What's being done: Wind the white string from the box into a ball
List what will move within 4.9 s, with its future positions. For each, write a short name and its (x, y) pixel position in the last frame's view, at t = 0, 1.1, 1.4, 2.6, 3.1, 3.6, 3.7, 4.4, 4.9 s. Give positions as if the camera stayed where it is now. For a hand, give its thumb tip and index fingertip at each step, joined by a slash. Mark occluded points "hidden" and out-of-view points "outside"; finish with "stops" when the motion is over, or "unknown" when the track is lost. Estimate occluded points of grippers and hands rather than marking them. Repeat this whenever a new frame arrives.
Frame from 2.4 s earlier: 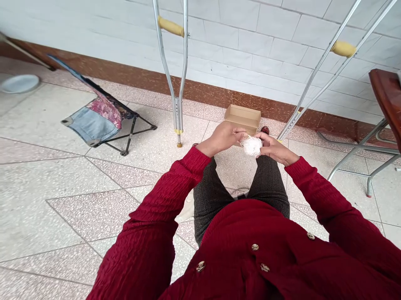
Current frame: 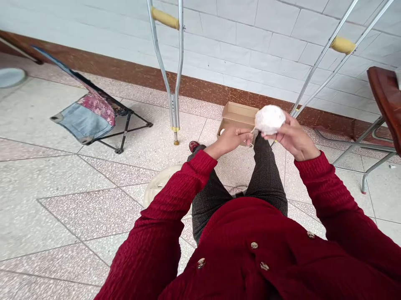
white string ball: (269, 119) (255, 138) (260, 133) (260, 123) (254, 157) (265, 122) (259, 130) (267, 134) (250, 172)
left hand: (255, 135)/(250, 145) (242, 141)/(240, 149) (247, 139)/(244, 148) (249, 153)/(244, 163) (243, 139)/(241, 146) (253, 163)/(248, 173) (253, 162)/(247, 172) (250, 172)/(246, 182) (242, 162)/(237, 172)
right hand: (270, 128)/(269, 114) (255, 146)/(252, 132) (265, 143)/(256, 123) (258, 135)/(258, 114) (260, 165)/(249, 144) (260, 129)/(267, 119) (256, 138)/(263, 126) (265, 142)/(270, 130) (254, 174)/(248, 158)

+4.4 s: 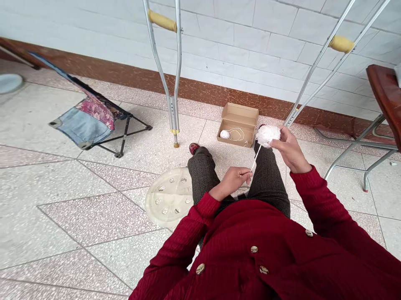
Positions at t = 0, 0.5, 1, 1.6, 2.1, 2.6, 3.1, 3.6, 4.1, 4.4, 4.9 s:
white string ball: (268, 136) (253, 174) (256, 149) (266, 149) (246, 167) (255, 170) (247, 185) (262, 159) (250, 186) (261, 155) (251, 184)
left hand: (252, 173)/(248, 184) (244, 164)/(239, 174) (248, 175)/(243, 187) (248, 168)/(245, 179) (241, 160)/(239, 168) (247, 169)/(244, 178) (245, 171)/(241, 180) (246, 176)/(243, 186) (242, 169)/(239, 177) (251, 178)/(246, 189) (244, 171)/(242, 178)
right hand: (267, 144)/(271, 131) (256, 176)/(250, 160) (254, 156)/(256, 141) (269, 156)/(264, 137) (247, 172)/(248, 160) (261, 177)/(258, 160) (253, 189)/(248, 177) (266, 166)/(263, 152) (256, 192)/(247, 178) (263, 158)/(263, 152) (258, 188)/(248, 178)

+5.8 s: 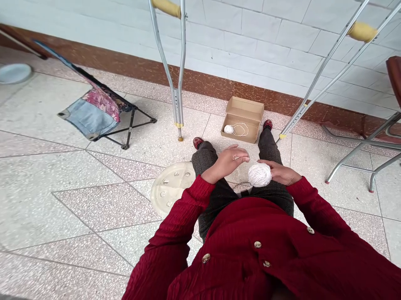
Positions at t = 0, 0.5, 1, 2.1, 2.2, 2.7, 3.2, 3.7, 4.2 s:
white string ball: (259, 174) (267, 141) (256, 166) (248, 167) (249, 169) (251, 163) (254, 161) (253, 131) (247, 134)
white string end: hidden hidden hidden hidden hidden hidden (241, 159) (245, 157) (245, 167)
left hand: (249, 158)/(249, 163) (255, 172)/(254, 180) (246, 164)/(244, 173) (242, 161)/(242, 167) (242, 159)/(241, 166) (240, 166)/(242, 173) (235, 161)/(236, 169) (247, 163)/(247, 169) (249, 164)/(247, 169)
right hand: (265, 176)/(255, 167) (264, 145)/(271, 140) (258, 173)/(254, 161) (250, 173)/(248, 163) (251, 174)/(248, 165) (255, 163)/(248, 161) (257, 157)/(252, 158) (258, 125)/(253, 129) unknown

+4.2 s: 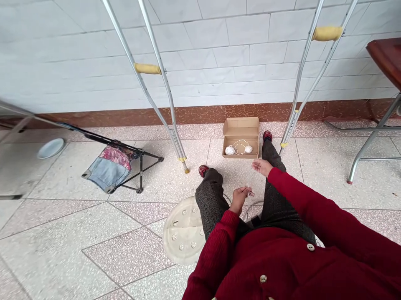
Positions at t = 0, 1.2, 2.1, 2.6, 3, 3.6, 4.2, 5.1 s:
white string end: (250, 191) (259, 202) (250, 190) (245, 190) (250, 190) (259, 194) (264, 196) (260, 196)
left hand: (253, 187)/(252, 192) (247, 197)/(249, 196) (240, 177)/(248, 179) (234, 174)/(237, 175) (240, 176)/(242, 179) (261, 192)/(260, 198) (254, 191)/(255, 196) (252, 188)/(251, 194)

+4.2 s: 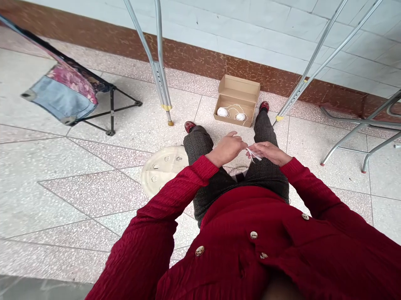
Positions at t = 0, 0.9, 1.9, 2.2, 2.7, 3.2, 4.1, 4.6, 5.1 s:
white string end: (253, 153) (248, 153) (251, 143) (245, 150) (246, 144) (241, 150) (242, 151) (248, 143) (244, 148)
left hand: (243, 147)/(244, 152) (241, 145)/(239, 151) (248, 158)/(245, 167) (243, 147)/(241, 153) (245, 155)/(242, 163) (236, 141)/(234, 148) (237, 148)/(237, 153) (243, 158)/(241, 166) (239, 139)/(238, 145)
right hand: (254, 144)/(247, 151) (247, 154)/(242, 155) (248, 141)/(243, 140) (245, 152)/(241, 155) (247, 145)/(239, 140) (241, 155)/(237, 157) (243, 153)/(239, 157) (250, 146)/(241, 140) (244, 148)/(242, 156)

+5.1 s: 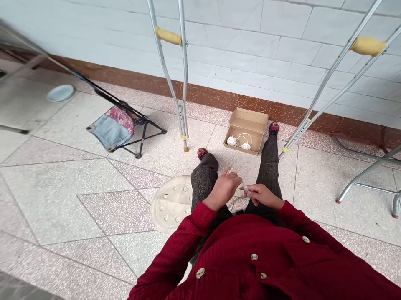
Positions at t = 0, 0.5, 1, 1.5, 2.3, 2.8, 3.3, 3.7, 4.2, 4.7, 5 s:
white string end: (246, 190) (251, 164) (241, 192) (241, 177) (242, 176) (240, 187) (239, 175) (240, 179) (244, 183) (246, 169) (252, 166)
left hand: (241, 181)/(240, 186) (249, 183)/(247, 192) (234, 181)/(233, 186) (240, 194)/(239, 205) (239, 185)/(237, 195) (233, 176)/(230, 184) (240, 186)/(238, 195) (233, 179)/(233, 183) (239, 179)/(238, 185) (244, 184)/(245, 190) (244, 188)/(242, 195)
right hand: (246, 191)/(244, 197) (253, 181)/(244, 163) (243, 210)/(233, 193) (240, 200)/(234, 173) (243, 197)/(234, 174) (245, 205)/(234, 188) (241, 199)/(233, 171) (243, 200)/(235, 182) (245, 195)/(239, 187) (246, 189)/(239, 167) (252, 187)/(246, 165)

